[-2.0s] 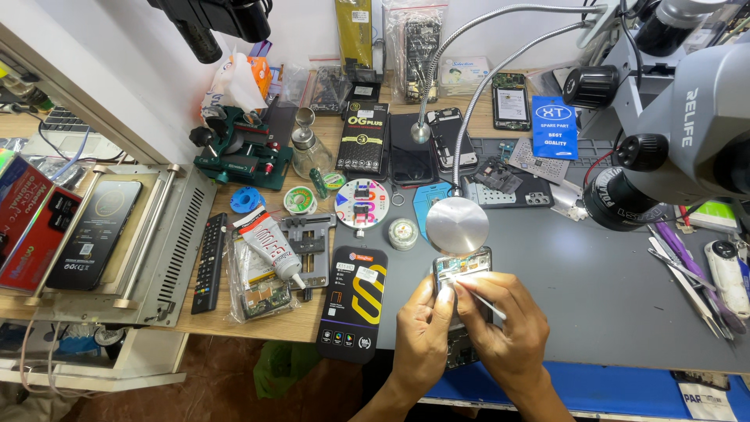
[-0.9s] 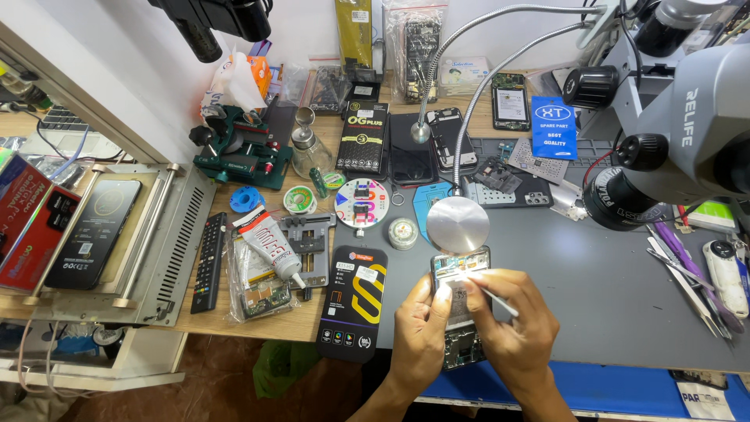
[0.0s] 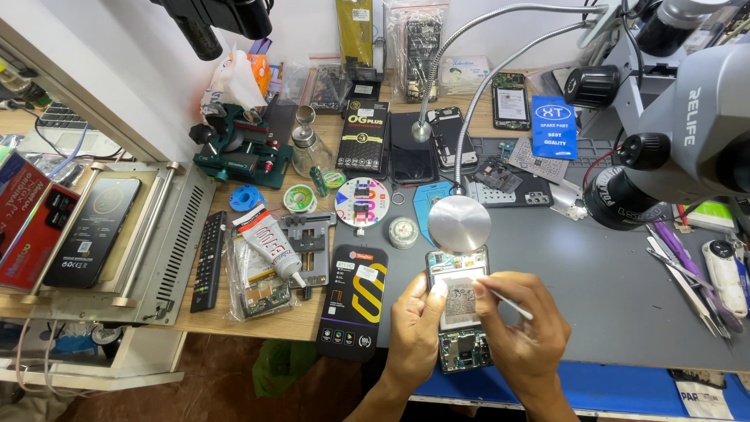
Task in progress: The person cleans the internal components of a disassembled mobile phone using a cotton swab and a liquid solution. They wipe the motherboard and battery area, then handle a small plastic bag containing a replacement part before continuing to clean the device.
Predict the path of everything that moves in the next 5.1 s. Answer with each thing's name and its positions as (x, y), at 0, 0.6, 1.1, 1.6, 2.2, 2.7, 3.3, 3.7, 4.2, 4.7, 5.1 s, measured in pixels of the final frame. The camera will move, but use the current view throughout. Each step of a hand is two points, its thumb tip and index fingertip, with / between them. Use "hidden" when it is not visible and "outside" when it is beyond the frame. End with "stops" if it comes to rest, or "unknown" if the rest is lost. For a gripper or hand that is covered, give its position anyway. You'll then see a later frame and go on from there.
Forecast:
opened smartphone with exposed battery: (462, 308) (459, 307) (458, 307) (461, 303) (462, 299) (465, 299) (475, 293) stops
white cotton swab: (507, 300) (485, 296) (486, 292) (479, 300) (484, 290) (551, 307) (534, 302) (539, 311) (536, 316) (532, 314) (534, 306)
left hand: (446, 291)/(463, 278) (447, 292)/(464, 276) (445, 293)/(460, 275) (449, 292)/(468, 277) (453, 283)/(469, 268) (452, 279)/(466, 273) (458, 257)/(476, 252) (465, 258)/(482, 255) (461, 259)/(479, 257) (459, 257)/(475, 262) (483, 297)/(478, 258)
right hand: (482, 292)/(485, 290) (461, 291)/(466, 286) (466, 289)/(471, 284) (457, 296)/(463, 287) (463, 283)/(469, 281) (542, 293)/(532, 273) (500, 299)/(518, 260) (504, 305)/(526, 269) (500, 308)/(524, 272) (498, 304)/(522, 270) (502, 301)/(518, 265)

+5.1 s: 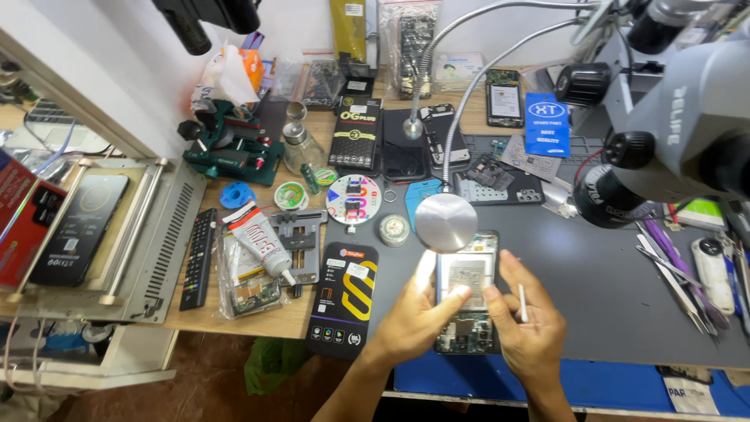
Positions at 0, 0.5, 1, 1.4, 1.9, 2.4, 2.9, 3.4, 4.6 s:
opened smartphone with exposed battery: (468, 292) (460, 302) (482, 307) (483, 300) (482, 293) (461, 290) (477, 287) (463, 278) (463, 278)
white cotton swab: (523, 304) (589, 268) (582, 268) stops
XT spare part plastic bag: (547, 124) (547, 124) hidden hidden hidden hidden hidden (594, 307) (559, 389)
left hand: (470, 294)/(466, 256) (478, 307)/(480, 275) (523, 319)/(532, 289) (523, 340)/(532, 283) (518, 331)/(536, 271) (520, 316)/(522, 269) (523, 289)/(527, 277) (578, 333)/(551, 285) (588, 404)/(592, 387)
right hand: (491, 298)/(506, 262) (564, 281)/(579, 259) (552, 299)/(533, 267) (557, 299)/(538, 281) (594, 214)/(582, 216) (651, 188)/(632, 191) (656, 197)/(635, 205) (657, 356)/(660, 338) (606, 398)/(601, 393)

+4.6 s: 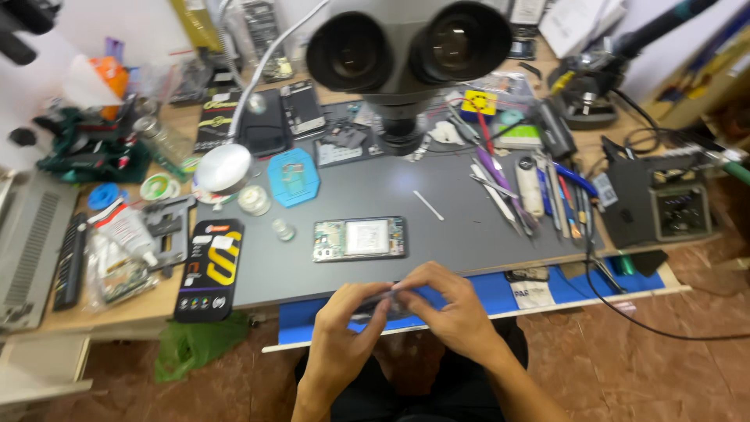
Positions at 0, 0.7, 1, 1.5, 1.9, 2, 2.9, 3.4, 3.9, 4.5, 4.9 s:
XT spare part plastic bag: (384, 307) (386, 299) (394, 290) (382, 270) (360, 258) (357, 255) (337, 247) (289, 240) (286, 246) (286, 250) (294, 252)
black and amber flex cable: hidden hidden (376, 297) (363, 281) (343, 269) (342, 265) (323, 238) (271, 234) (267, 242) (268, 244) (277, 245)
blue-handled cutting pliers: (570, 179) (570, 179) (544, 164) (535, 136) (524, 141) (515, 157) (405, 229) (360, 260) (349, 268) (350, 271) (358, 273)
left hand: (388, 310)/(392, 295) (370, 286)/(375, 281) (377, 278)/(381, 269) (366, 255)/(376, 246) (338, 238)/(352, 236) (331, 233)/(343, 235) (356, 317)/(361, 251) (328, 249)/(319, 229) (327, 250)/(316, 235) (328, 254)/(321, 239) (335, 258)/(326, 242)
right hand: (402, 302)/(397, 298) (543, 206)/(543, 202) (530, 179)/(542, 187) (540, 149)/(542, 156) (554, 154)/(542, 159) (540, 173)/(520, 184) (396, 245)/(415, 251) (366, 270)/(357, 260) (354, 278)/(344, 265) (354, 280)/(345, 275) (359, 282)/(360, 268)

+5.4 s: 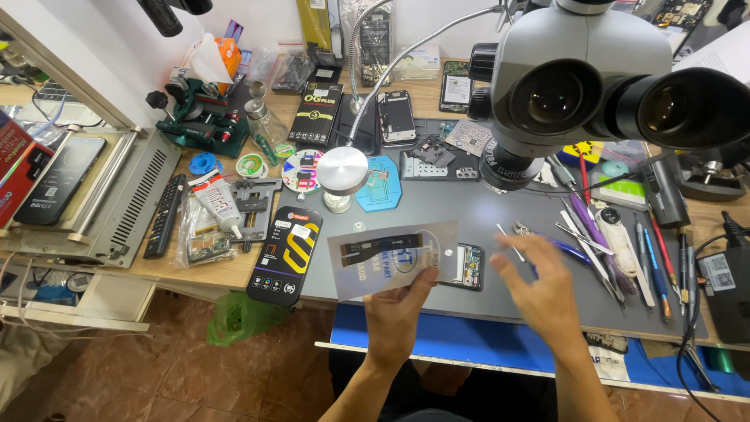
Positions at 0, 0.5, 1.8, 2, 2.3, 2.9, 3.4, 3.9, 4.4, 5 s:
XT spare part plastic bag: (393, 259) (396, 265) (394, 264) (381, 255) (392, 265) (393, 274) (397, 291) (375, 270) (392, 278) (381, 267)
black and amber flex cable: (381, 246) (382, 247) (386, 248) (367, 242) (377, 249) (380, 259) (392, 283) (361, 257) (383, 264) (392, 283)
left hand: (435, 279)/(425, 254) (438, 288)/(435, 282) (438, 294)/(437, 321) (413, 273)/(425, 276) (428, 277)/(429, 275) (436, 289)/(433, 289) (410, 289)/(396, 251) (373, 278)/(382, 231) (405, 284)/(408, 242) (394, 274)/(391, 240)
right hand: (496, 265)/(498, 248) (453, 291)/(447, 287) (464, 232)/(456, 228) (450, 252)/(467, 210) (444, 289)/(442, 277) (444, 299)/(438, 279) (435, 308)/(421, 310) (413, 319)/(407, 293) (411, 321)/(407, 298) (430, 313)/(421, 303)

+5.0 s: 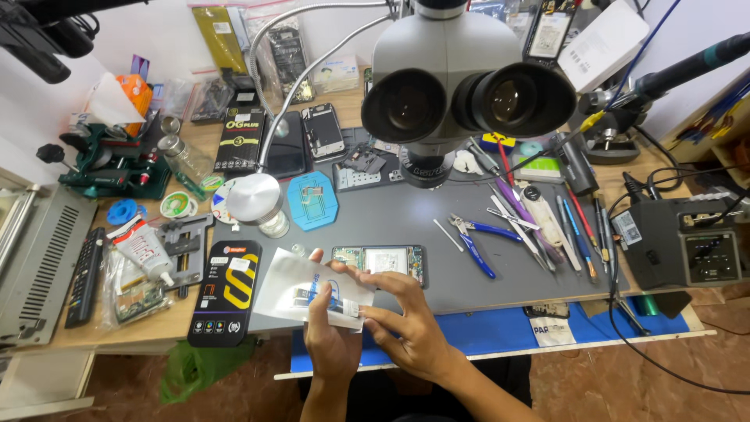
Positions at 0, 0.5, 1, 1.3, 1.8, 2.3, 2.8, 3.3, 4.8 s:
opened smartphone with exposed battery: (380, 264) (380, 264) (380, 264) (380, 264) (380, 264) (380, 264) (374, 267) (373, 270) (326, 302)
XT spare part plastic bag: (312, 291) (332, 281) (366, 270) (461, 230) (477, 236) stops
black and amber flex cable: (328, 304) (337, 291) (438, 296) (465, 219) (416, 235) (410, 240) (378, 241) (378, 241) (347, 316)
left hand: (328, 295)/(322, 260) (350, 283)/(337, 251) (371, 269)/(381, 244) (393, 263)/(376, 231) unknown
right hand: (368, 327)/(359, 318) (381, 311)/(379, 304) (469, 295)/(464, 302) (493, 247)/(493, 245) (436, 249)/(442, 254) (404, 247)/(407, 232) (389, 299)/(387, 252) (386, 307)/(389, 255) (345, 306)/(343, 291)

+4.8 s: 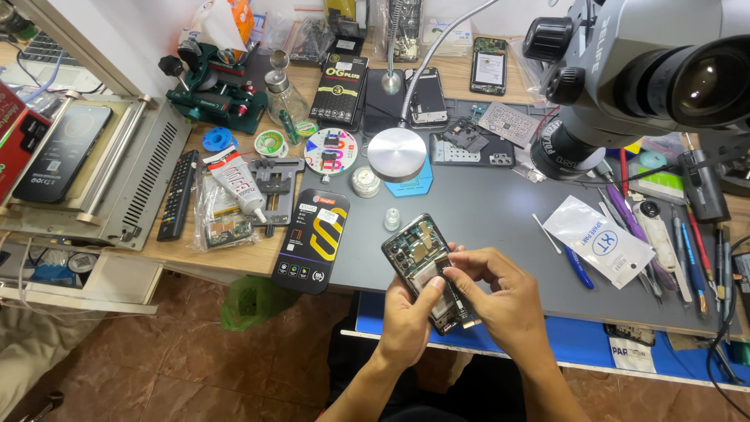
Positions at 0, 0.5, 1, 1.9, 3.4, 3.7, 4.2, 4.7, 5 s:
opened smartphone with exposed battery: (430, 273) (440, 287) (441, 290) (435, 288) (432, 292) (433, 292) (434, 292) (434, 293) (423, 278)
black and amber flex cable: (455, 293) (459, 304) (457, 311) (449, 313) (453, 329) (453, 325) (454, 323) (454, 323) (442, 303)
left hand: (444, 285)/(448, 253) (455, 303)/(451, 270) (457, 307)/(455, 268) (443, 295)/(443, 274) (446, 304)/(441, 295) (447, 307)/(441, 291) (449, 305)/(444, 296) (447, 303)/(443, 295) (433, 279)/(427, 273)
right hand: (451, 282)/(451, 267) (464, 282)/(471, 248) (460, 282)/(459, 264) (454, 285)/(452, 273) (455, 302)/(456, 285) (454, 301)/(455, 280) (455, 298)/(457, 280) (453, 298)/(457, 282) (441, 278)/(442, 262)

